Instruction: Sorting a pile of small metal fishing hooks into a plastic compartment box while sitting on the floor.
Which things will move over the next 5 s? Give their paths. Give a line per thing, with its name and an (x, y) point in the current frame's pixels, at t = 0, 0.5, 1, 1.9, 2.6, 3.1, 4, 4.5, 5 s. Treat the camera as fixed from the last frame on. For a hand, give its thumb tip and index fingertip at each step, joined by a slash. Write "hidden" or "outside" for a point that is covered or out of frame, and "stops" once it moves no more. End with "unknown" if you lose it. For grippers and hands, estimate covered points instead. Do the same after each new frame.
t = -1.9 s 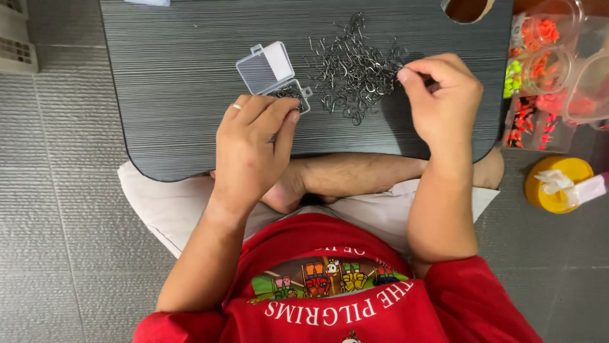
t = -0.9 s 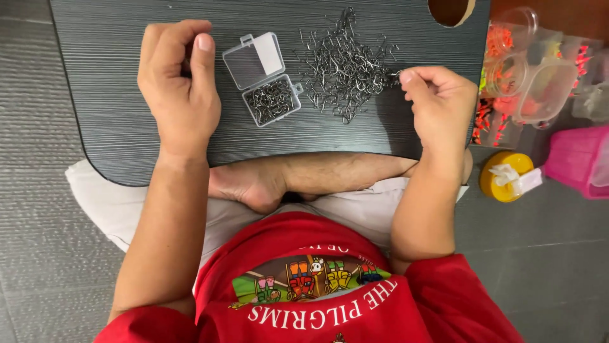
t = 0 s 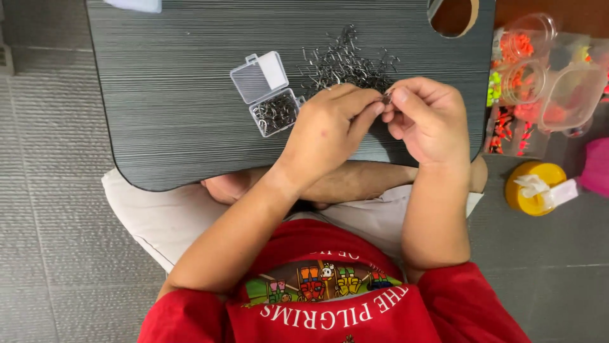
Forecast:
small clear plastic hook box with hinged lid: (271, 103) (271, 103) (271, 103) (271, 103) (271, 103) (271, 103) (271, 103) (271, 108) (278, 117)
small metal fishing hook: (388, 96) (394, 104) (400, 106) (384, 97) (288, 105) (285, 105) hidden hidden hidden
small metal fishing hook: (383, 99) (390, 104) (394, 107) (280, 114) hidden hidden hidden hidden hidden
small metal fishing hook: hidden hidden hidden hidden hidden hidden (403, 67) (286, 114) hidden
left hand: (379, 104)/(382, 95) (390, 106)/(394, 102) (385, 107)/(392, 111) (278, 113)/(275, 112) (224, 84)/(223, 76) (225, 83)/(226, 74) (248, 63)/(243, 54) (249, 70)/(252, 69) (288, 150)/(280, 121)
right hand: (395, 93)/(389, 95) (401, 97)/(393, 99) (400, 107)/(404, 108) (387, 96)/(384, 103) (294, 106)/(288, 107) (291, 103)/(287, 103) (413, 68)/(407, 72) (292, 111)/(290, 114) (352, 59)/(352, 53)

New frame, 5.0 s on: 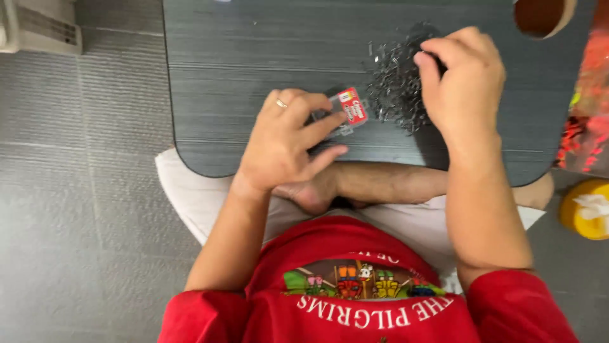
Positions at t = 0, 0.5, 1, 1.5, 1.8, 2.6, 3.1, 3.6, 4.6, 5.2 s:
small metal fishing hook: hidden hidden hidden hidden hidden hidden hidden hidden (332, 120) (363, 105)
left hand: (349, 147)/(345, 117) (343, 137)/(342, 128) (341, 136)/(339, 127) (340, 137)/(340, 127) (342, 138)/(338, 126) (346, 128)/(336, 124) (335, 139)/(337, 105) (334, 144)/(311, 73) (328, 148)/(312, 73) (314, 125)/(296, 95)
right hand: (422, 54)/(423, 48) (443, 57)/(442, 55) (452, 69)/(450, 63) (450, 74)/(449, 68) (449, 73)/(449, 68) (449, 76)/(454, 66) (346, 132)/(353, 99) (347, 107)/(349, 75) (338, 119)/(339, 117) (358, 110)/(357, 111)

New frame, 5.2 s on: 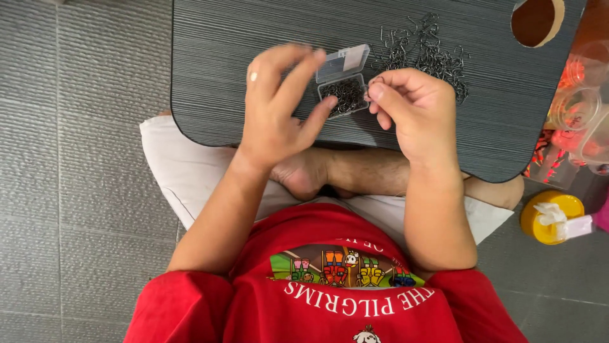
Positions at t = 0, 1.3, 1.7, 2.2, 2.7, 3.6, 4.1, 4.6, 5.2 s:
small metal fishing hook: (377, 81) (453, 88) (447, 91) hidden hidden hidden hidden hidden hidden
left hand: (332, 91)/(320, 55) (447, 88)/(446, 94) (438, 94)/(443, 93) (441, 96)/(450, 88) (415, 68)/(421, 57) (335, 88)/(339, 96) (345, 93)/(349, 79) (341, 92)/(344, 97) (340, 89)/(342, 78)
right hand: (372, 85)/(370, 87) (457, 83)/(467, 71) (442, 91)/(432, 97) (451, 81)/(461, 72) (415, 95)/(413, 94) (352, 94)/(359, 96) (374, 84)/(371, 85) (429, 68)/(436, 57) (365, 90)/(366, 74)

